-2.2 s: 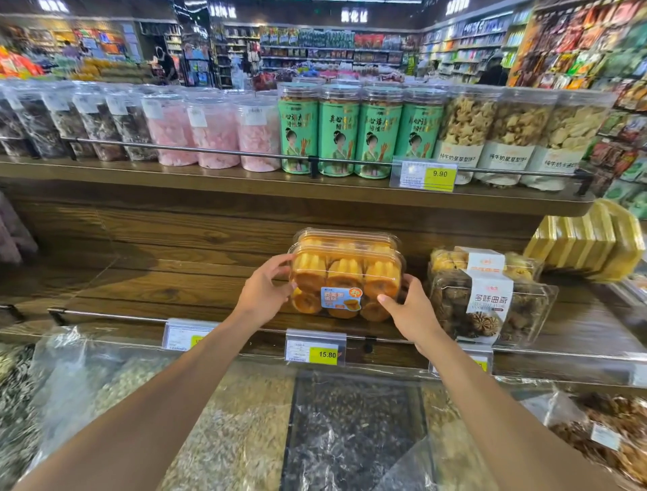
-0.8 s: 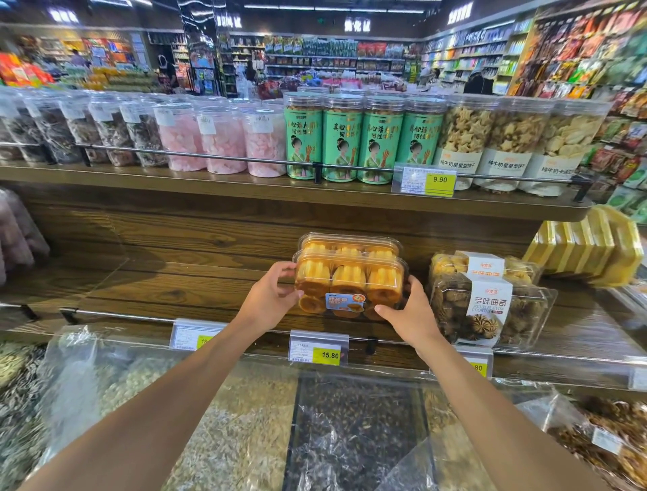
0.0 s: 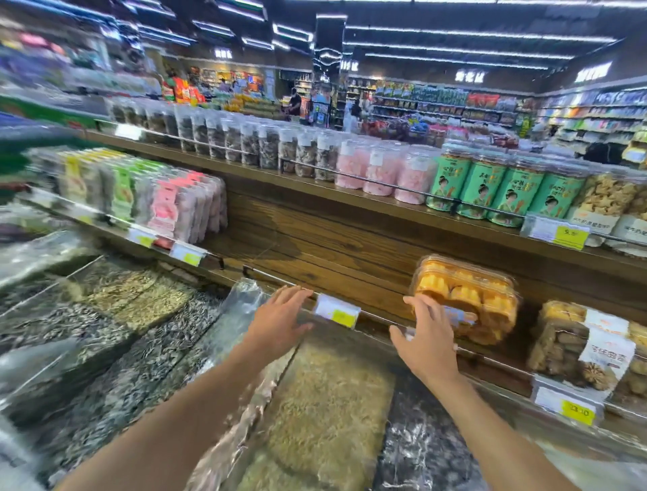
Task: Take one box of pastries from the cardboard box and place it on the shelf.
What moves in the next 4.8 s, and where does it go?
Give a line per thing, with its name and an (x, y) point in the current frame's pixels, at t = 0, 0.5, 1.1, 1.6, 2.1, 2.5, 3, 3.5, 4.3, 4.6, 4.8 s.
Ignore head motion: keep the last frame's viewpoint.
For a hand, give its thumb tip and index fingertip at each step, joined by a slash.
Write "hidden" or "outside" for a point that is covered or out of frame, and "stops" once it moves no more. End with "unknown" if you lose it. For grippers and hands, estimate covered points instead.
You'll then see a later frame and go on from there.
left hand: (310, 323)/(309, 289) outside outside outside outside outside outside outside outside outside outside
right hand: (392, 328)/(405, 301) (97, 414)/(109, 375) outside outside outside outside outside outside outside outside outside

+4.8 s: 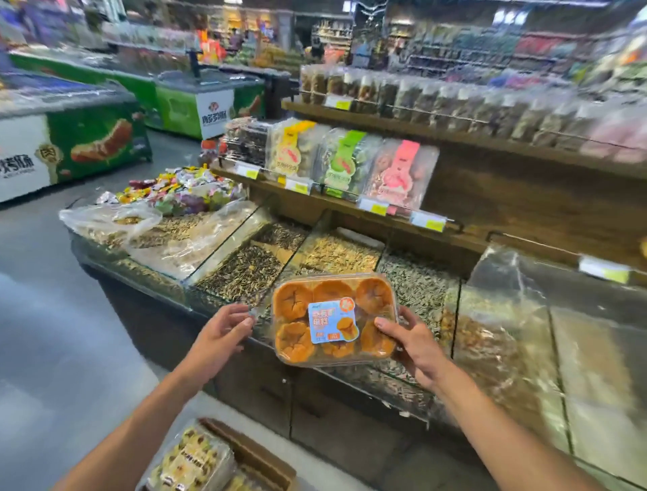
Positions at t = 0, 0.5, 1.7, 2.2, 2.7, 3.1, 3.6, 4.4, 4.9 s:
clear box of orange cakes with blue label: (335, 320) (631, 342) outside outside outside outside outside stops
left hand: (249, 319)/(251, 309) (502, 331)/(501, 315) outside outside outside outside outside outside outside/(636, 301)
right hand: (373, 329)/(383, 312) outside outside outside outside outside outside outside outside

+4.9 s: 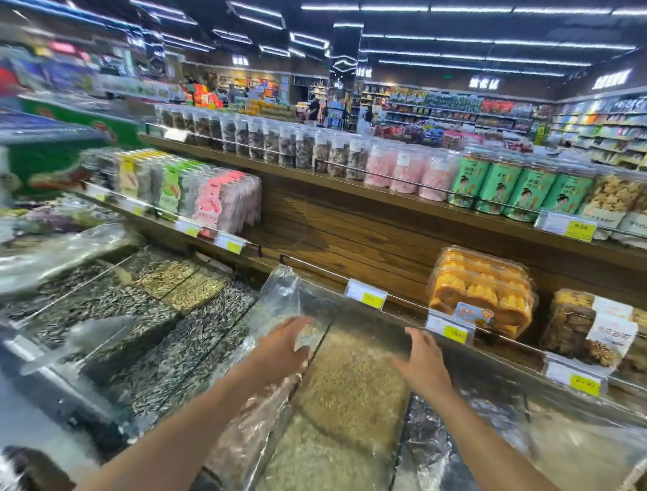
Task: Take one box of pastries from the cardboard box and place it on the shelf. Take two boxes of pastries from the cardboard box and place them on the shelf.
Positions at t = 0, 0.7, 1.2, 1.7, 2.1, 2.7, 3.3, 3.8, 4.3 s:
left hand: (305, 349)/(309, 317) outside outside outside outside outside outside outside outside
right hand: (384, 355)/(403, 332) (7, 457)/(29, 400) outside outside outside outside outside outside outside

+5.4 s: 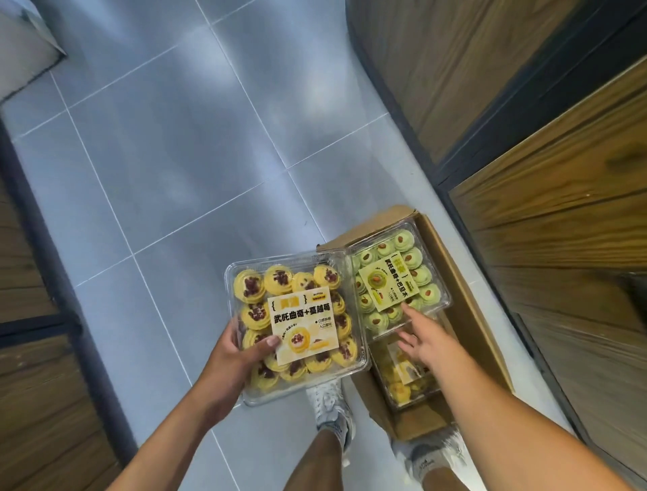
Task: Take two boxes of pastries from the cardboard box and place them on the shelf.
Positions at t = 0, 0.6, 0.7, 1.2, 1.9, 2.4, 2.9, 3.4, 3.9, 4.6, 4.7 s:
clear box of yellow cranberry cookies: (295, 323) (282, 320) (282, 318) (267, 304) hidden hidden hidden hidden hidden hidden hidden
clear box of green almond cookies: (392, 278) (402, 276) (407, 281) (461, 282) hidden hidden hidden hidden hidden hidden hidden
left hand: (283, 333)/(268, 311) (273, 329)/(258, 307) (269, 328)/(256, 306) (241, 322)/(231, 292) unknown
right hand: (397, 305)/(405, 313) (409, 298)/(424, 308) (415, 302)/(428, 309) (473, 313)/(479, 315) unknown

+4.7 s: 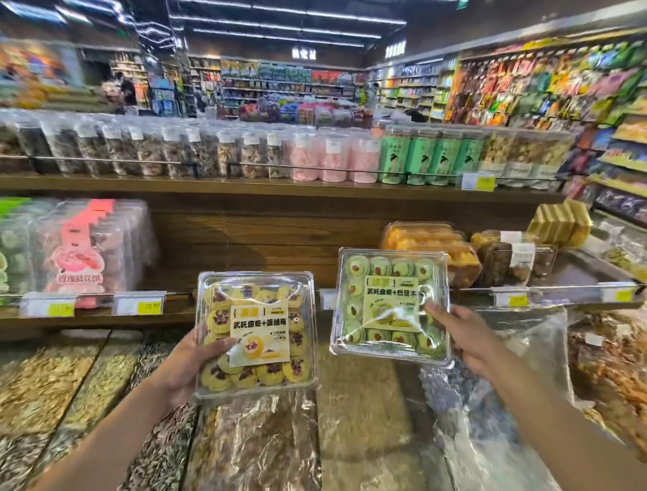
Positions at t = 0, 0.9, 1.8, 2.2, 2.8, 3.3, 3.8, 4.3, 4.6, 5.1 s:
clear box of yellow cranberry cookies: (256, 333) (260, 297) (259, 295) (262, 294) (265, 293) (270, 289) (302, 268) (335, 246) stops
clear box of green almond cookies: (392, 305) (339, 244) (333, 247) (327, 256) (337, 240) (340, 238) (343, 209) stops
left hand: (234, 345)/(234, 329) (244, 305)/(238, 296) (244, 301)/(234, 292) (247, 300)/(239, 288) (251, 299)/(243, 288) (256, 294)/(249, 282) (287, 273)/(283, 267) (323, 248)/(311, 241) (324, 254)/(310, 246) (313, 263)/(305, 253)
right hand: (426, 301)/(426, 308) (358, 239)/(361, 244) (355, 247)/(359, 246) (342, 261)/(350, 264) (354, 249)/(362, 244) (354, 249)/(367, 244) (349, 254)/(347, 260) (361, 256)/(362, 258) (358, 263)/(362, 261) (362, 261)/(366, 258)

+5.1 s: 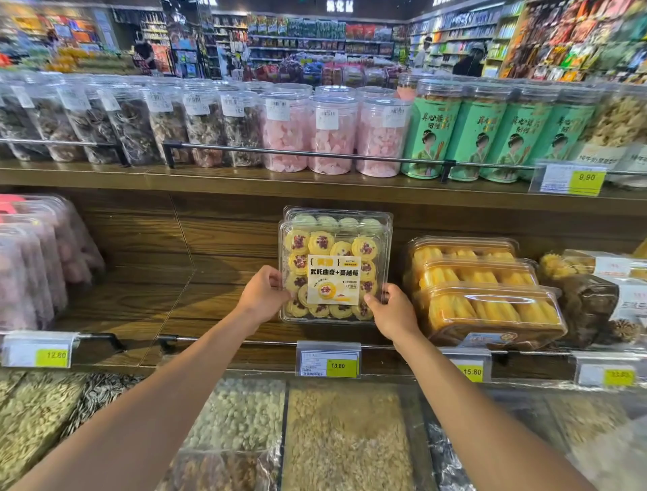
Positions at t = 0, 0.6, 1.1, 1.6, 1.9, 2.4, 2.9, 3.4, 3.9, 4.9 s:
clear box of yellow cranberry cookies: (333, 274) (333, 271) (331, 276) (314, 295) (314, 295) (314, 295) hidden hidden hidden hidden
left hand: (294, 294)/(284, 280) (294, 293)/(282, 277) (257, 325)/(248, 290) (142, 479)/(144, 400) outside outside unknown
right hand: (367, 294)/(375, 286) (365, 295)/(378, 287) (351, 329)/(370, 315) (236, 475)/(284, 404) outside outside unknown

